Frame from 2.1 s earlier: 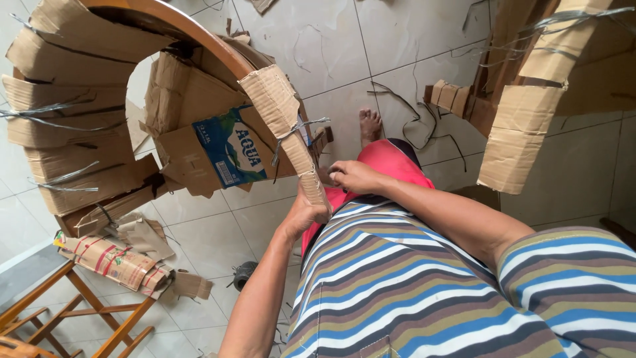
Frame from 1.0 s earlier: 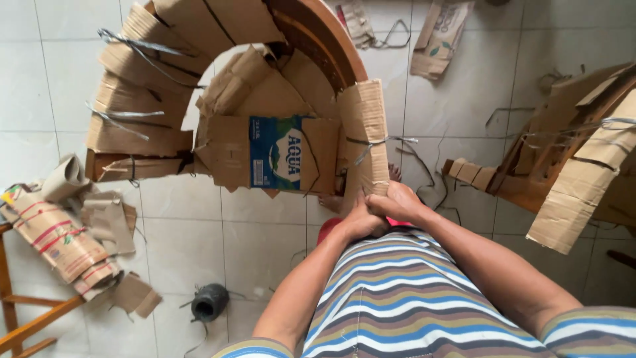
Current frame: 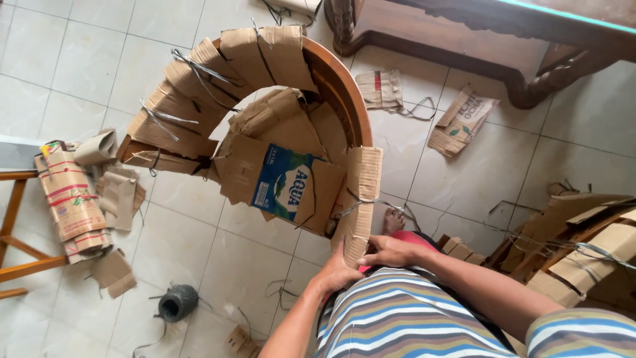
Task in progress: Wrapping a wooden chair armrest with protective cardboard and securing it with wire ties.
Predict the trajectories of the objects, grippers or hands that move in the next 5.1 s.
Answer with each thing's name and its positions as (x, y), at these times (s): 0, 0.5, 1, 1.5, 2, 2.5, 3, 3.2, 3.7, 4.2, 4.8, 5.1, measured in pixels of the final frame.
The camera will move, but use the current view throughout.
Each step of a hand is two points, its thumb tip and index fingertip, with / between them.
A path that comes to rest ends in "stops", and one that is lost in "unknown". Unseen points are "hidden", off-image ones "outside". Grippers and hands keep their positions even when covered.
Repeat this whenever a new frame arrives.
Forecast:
long grey plastic string: hidden hidden hidden outside (414, 69) (563, 174) (476, 228) (439, 230) (381, 239) (348, 266) (325, 279) (327, 257)
left hand: (371, 279)/(348, 233) (374, 268)/(350, 234) (377, 277)/(351, 243) (365, 282)/(351, 247) (364, 261)/(351, 239) (359, 265)/(344, 238) (363, 252)/(348, 235) (339, 243)/(337, 233) (382, 291)/(386, 267) (347, 261)/(348, 258) (276, 232)/(277, 236) (284, 235)/(284, 239)
right hand: (360, 260)/(356, 251) (392, 109)/(386, 114) outside outside/(333, 6) (458, 119)/(452, 125) outside (504, 237)/(495, 220) (451, 239)/(444, 227) (380, 243)/(379, 224) (348, 265)/(346, 247) (343, 298)/(342, 302) (376, 274)/(369, 282)

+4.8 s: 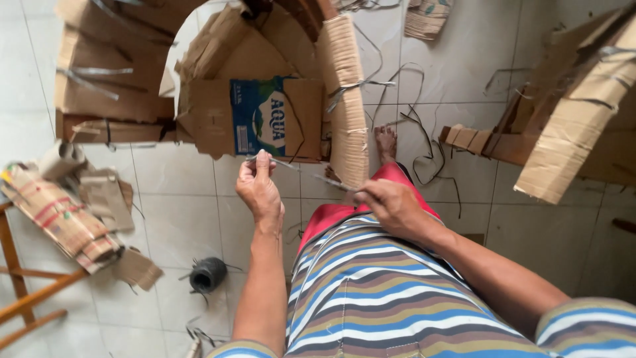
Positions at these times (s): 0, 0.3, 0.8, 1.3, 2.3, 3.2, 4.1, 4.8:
long grey plastic string: (333, 182) (332, 162) (333, 153) (339, 146) (370, 139) (429, 49) outside outside
left hand: (264, 152)/(267, 158) (276, 159)/(278, 164) (268, 158)/(272, 163) (284, 149)/(286, 149) (307, 177)/(311, 182) (378, 144)/(340, 125) (380, 146)/(345, 134) (389, 139)/(352, 140)
right hand: (358, 192)/(358, 198) (386, 159)/(381, 170) (393, 140)/(383, 147) (390, 137)/(384, 129) (399, 110)/(396, 128) (510, 19)/(492, 36) outside outside

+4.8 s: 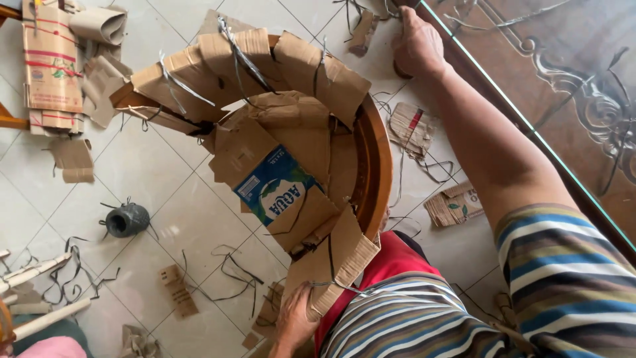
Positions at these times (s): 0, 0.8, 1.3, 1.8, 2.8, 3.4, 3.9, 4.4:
grey plastic string: (467, 25) (354, 272) (307, 317) (316, 300) (309, 286) (364, 248) (362, 265) (338, 279)
folded brown cardboard sleeve: (335, 264) (335, 266) (332, 281) (337, 267) (338, 273) stops
left hand: (330, 313)/(309, 282) (313, 312)/(316, 282) (300, 299)/(310, 296) (301, 283)/(307, 278) (294, 257)/(299, 258) (343, 205)/(346, 211) (347, 200)/(351, 208) (337, 214)/(338, 221)
right hand: (405, 37)/(402, 13) (346, 302)/(343, 301) (324, 337)/(324, 331) (353, 335)/(353, 337) (340, 328)/(337, 334) (384, 266)/(379, 271) (393, 254)/(388, 261) (375, 227)/(378, 211)

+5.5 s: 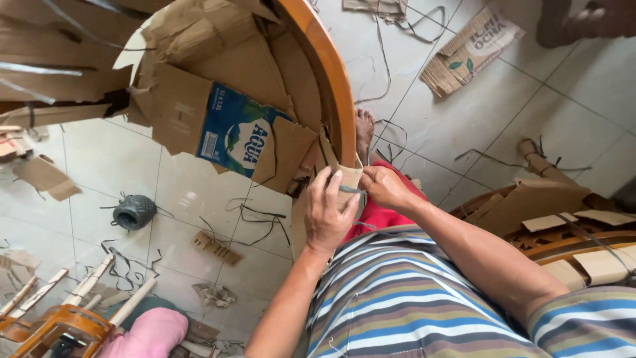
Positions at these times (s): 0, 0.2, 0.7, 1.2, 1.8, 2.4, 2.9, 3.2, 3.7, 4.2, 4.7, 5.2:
grey plastic string: (349, 189) (354, 183) (355, 192) (358, 184) (337, 181) (333, 170) (338, 181) (337, 189) (343, 185) (341, 183) (343, 176) (339, 183)
folded brown cardboard sleeve: (328, 204) (324, 211) (317, 253) (308, 332) stops
left hand: (356, 193)/(341, 175) (356, 190)/(352, 180) (355, 194)/(351, 190) (356, 190)/(357, 190) (349, 187)/(347, 198) (343, 176)/(336, 177) (340, 190)/(327, 163) (325, 187)/(327, 176) (354, 200)/(344, 193) (348, 191)/(352, 201) (317, 172)/(321, 188) (318, 169)/(322, 174)
right hand: (358, 176)/(363, 187) (360, 178)/(365, 190) (361, 185)/(367, 191) (364, 197)/(373, 198) (361, 191)/(353, 177) (347, 188)/(342, 173) (350, 183)/(350, 181) (347, 194)/(348, 191) (350, 185)/(350, 182) (350, 188)/(347, 185) (373, 169)/(384, 172) (358, 177)/(362, 186)

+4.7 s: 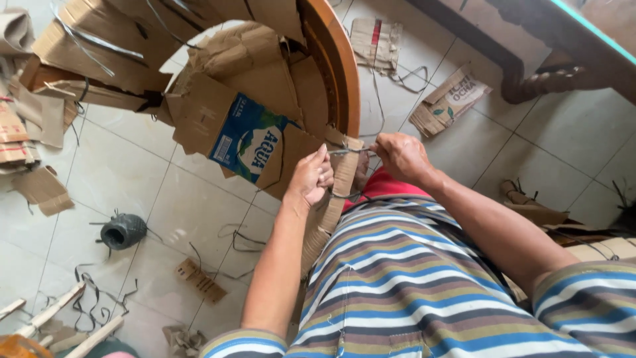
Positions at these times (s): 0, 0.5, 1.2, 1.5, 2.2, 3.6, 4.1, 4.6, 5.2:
left hand: (326, 144)/(329, 159) (329, 133)/(332, 139) (321, 137)/(326, 138) (342, 140)/(330, 144) (342, 151)/(336, 150) (347, 156)/(348, 146) (328, 136)/(336, 145) (344, 135)/(345, 141) (352, 158)/(359, 155)
right hand: (374, 148)/(383, 152) (364, 138)/(366, 150) (370, 133)/(368, 146) (371, 134)/(369, 148) (369, 136)/(367, 151) (339, 148)/(338, 150) (353, 132)/(352, 127) (367, 138)/(364, 128) (340, 142)/(336, 136)

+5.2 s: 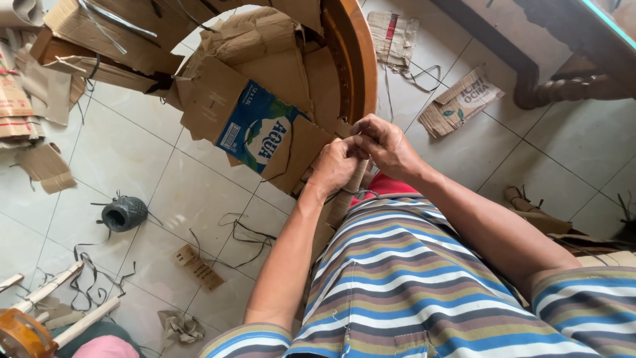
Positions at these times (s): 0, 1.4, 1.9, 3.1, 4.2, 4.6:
left hand: (365, 156)/(372, 154) (358, 149)/(348, 132) (356, 153)/(344, 124) (351, 153)/(335, 136) (352, 163)/(347, 150) (362, 157)/(354, 152)
right hand: (354, 139)/(351, 133) (366, 147)/(365, 138) (366, 155)/(365, 149) (372, 153)/(375, 151) stops

